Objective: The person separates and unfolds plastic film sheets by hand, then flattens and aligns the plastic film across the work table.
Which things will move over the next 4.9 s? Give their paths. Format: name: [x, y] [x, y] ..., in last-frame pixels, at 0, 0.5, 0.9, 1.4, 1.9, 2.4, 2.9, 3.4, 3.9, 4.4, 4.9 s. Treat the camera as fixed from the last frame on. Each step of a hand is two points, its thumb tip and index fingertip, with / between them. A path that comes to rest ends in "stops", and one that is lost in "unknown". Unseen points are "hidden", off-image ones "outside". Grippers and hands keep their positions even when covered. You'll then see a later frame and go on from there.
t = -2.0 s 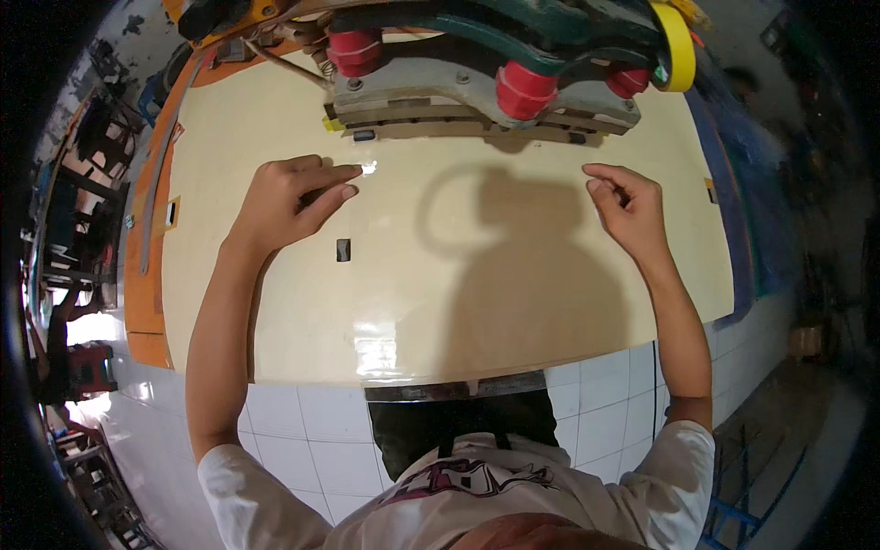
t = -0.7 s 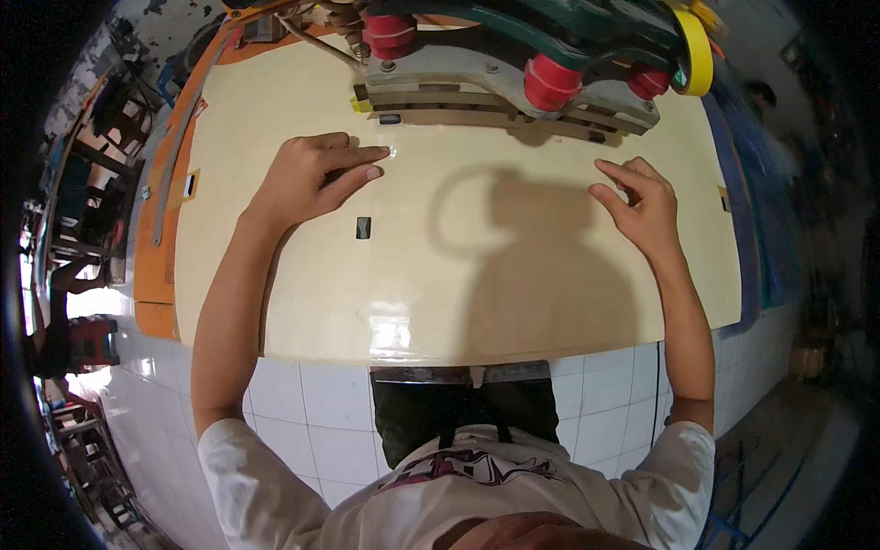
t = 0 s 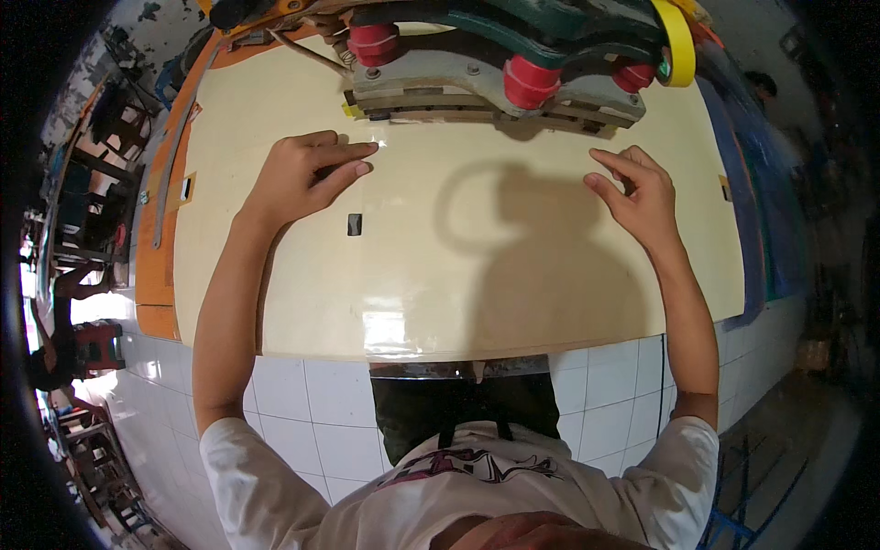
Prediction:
left hand: [359, 166]/[367, 149] [355, 169]/[359, 156] [354, 165]/[359, 151] [360, 160]/[370, 143] [362, 161]/[371, 146] [360, 160]/[369, 145] [363, 160]/[371, 145] [356, 159]/[368, 142] [353, 160]/[359, 138] outside outside
right hand: [589, 180]/[597, 154] [589, 180]/[596, 157] [589, 176]/[596, 155] [585, 172]/[592, 151] [589, 172]/[594, 149] [587, 172]/[596, 152] [589, 172]/[598, 152] [588, 173]/[595, 152] [581, 171]/[589, 150] [576, 151]/[584, 147] [591, 156]/[597, 150]

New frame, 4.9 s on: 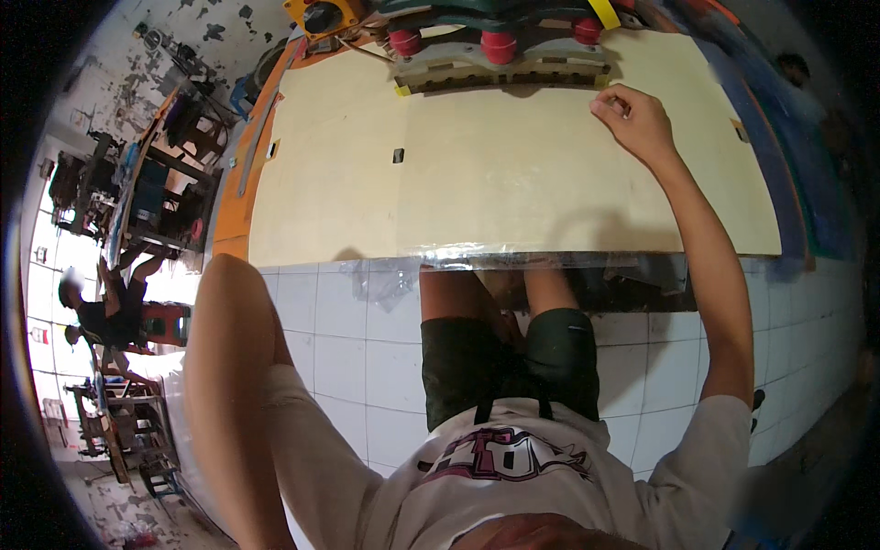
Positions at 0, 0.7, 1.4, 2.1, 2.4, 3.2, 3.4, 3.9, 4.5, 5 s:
long clear plastic film strip: hidden hidden [770, 128] [788, 102] [734, 119] [577, 221] [519, 182] [498, 125] [498, 110] [498, 124]
left hand: outside [361, 169]/[366, 166] [375, 172]/[378, 167] [370, 173]/[371, 163] [505, 243]/[518, 197] [303, 233]/[290, 227] [258, 195]/[251, 197] [284, 153]/[284, 125] [290, 128]/[278, 109] [348, 126]/[316, 125]
right hand: [594, 106]/[603, 104] [782, 180]/[797, 172] [792, 202]/[802, 205] unknown

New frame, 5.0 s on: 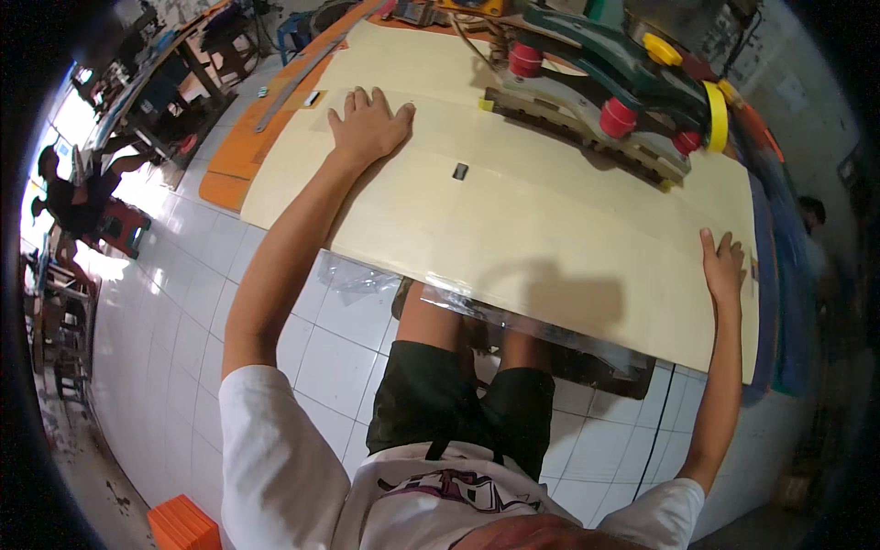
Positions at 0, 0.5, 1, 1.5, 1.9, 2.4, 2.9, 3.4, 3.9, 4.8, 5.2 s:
long clear plastic film strip: [557, 176] [550, 171] [558, 168] [567, 164] [566, 176] [567, 177] [595, 182] [563, 171] [568, 170] [578, 169] [581, 172]
left hand: [408, 108]/[371, 91] [375, 104]/[341, 89] unknown
right hand: [701, 232]/[730, 236] [683, 221]/[714, 222] unknown

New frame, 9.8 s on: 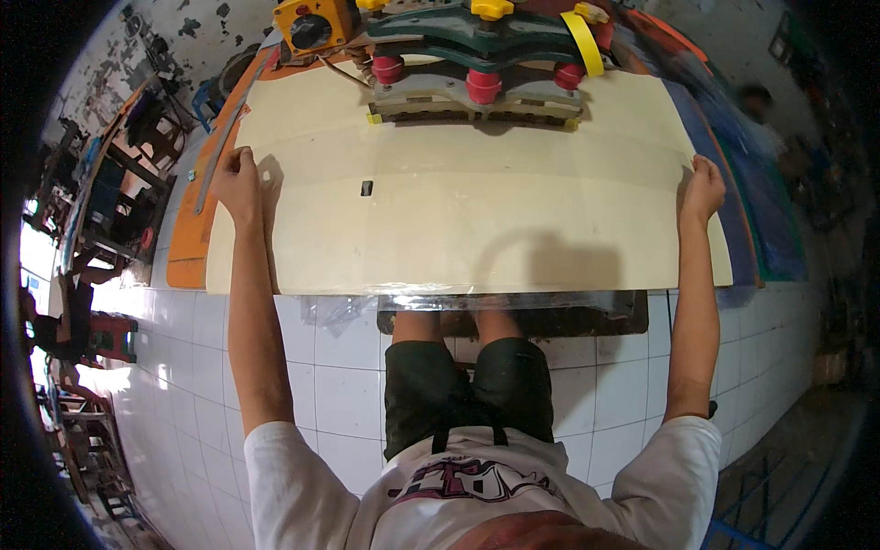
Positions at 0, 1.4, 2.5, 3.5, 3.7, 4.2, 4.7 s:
wide clear plastic film sheet: [478, 202] [478, 202] [478, 202] [482, 197] [487, 198] [471, 210] [487, 226]
left hand: [246, 150]/[247, 151] [250, 149]/[252, 151] [310, 157]/[305, 151] [314, 155]/[310, 148] [316, 153]/[312, 150] [344, 135]/[337, 99] [269, 159]/[283, 181]
right hand: [699, 159]/[696, 155] [673, 165]/[686, 163] [658, 192]/[656, 179] [595, 165]/[597, 130] [597, 172]/[599, 158] [670, 159]/[666, 155] [737, 172]/[712, 181]

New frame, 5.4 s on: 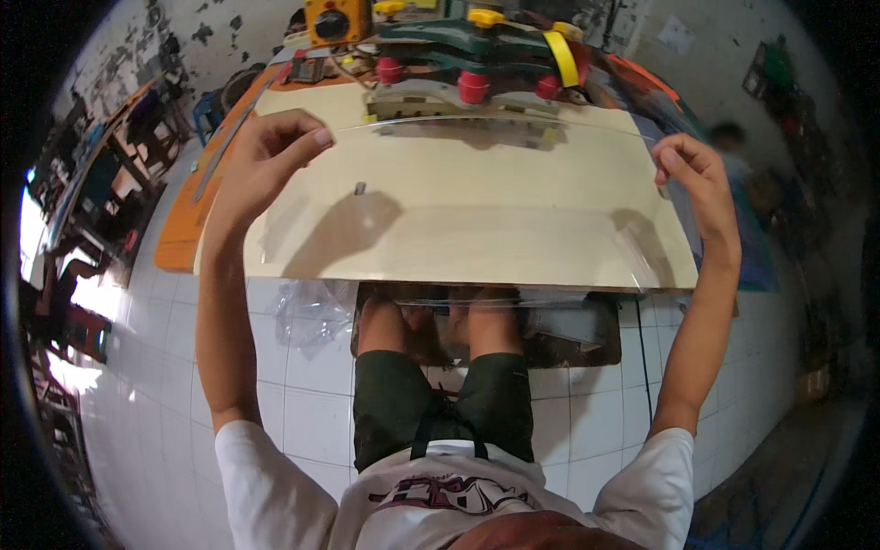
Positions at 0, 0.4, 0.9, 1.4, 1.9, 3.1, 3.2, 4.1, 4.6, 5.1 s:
wide clear plastic film sheet: [474, 217] [463, 254] [473, 292] [466, 252] [466, 238] [450, 227] [455, 223] [457, 228] [456, 229] hidden
long clear plastic film strip: [481, 158] [464, 213] [471, 259] [464, 189] [460, 178] [452, 168] [454, 165] [446, 164] [446, 165] hidden
left hand: [326, 137]/[321, 147] [360, 166]/[357, 149] [348, 324]/[364, 256] [290, 172]/[295, 166] [426, 201]/[426, 168] [348, 158]/[336, 135] [352, 158]/[350, 133] [373, 163]/[354, 135] [374, 165]/[354, 133] unknown
right hand: [662, 152]/[656, 157] [605, 170]/[610, 154] [611, 299]/[598, 238] [625, 179]/[627, 177] [513, 198]/[508, 175] [556, 173]/[575, 152] [559, 168]/[577, 148] unknown

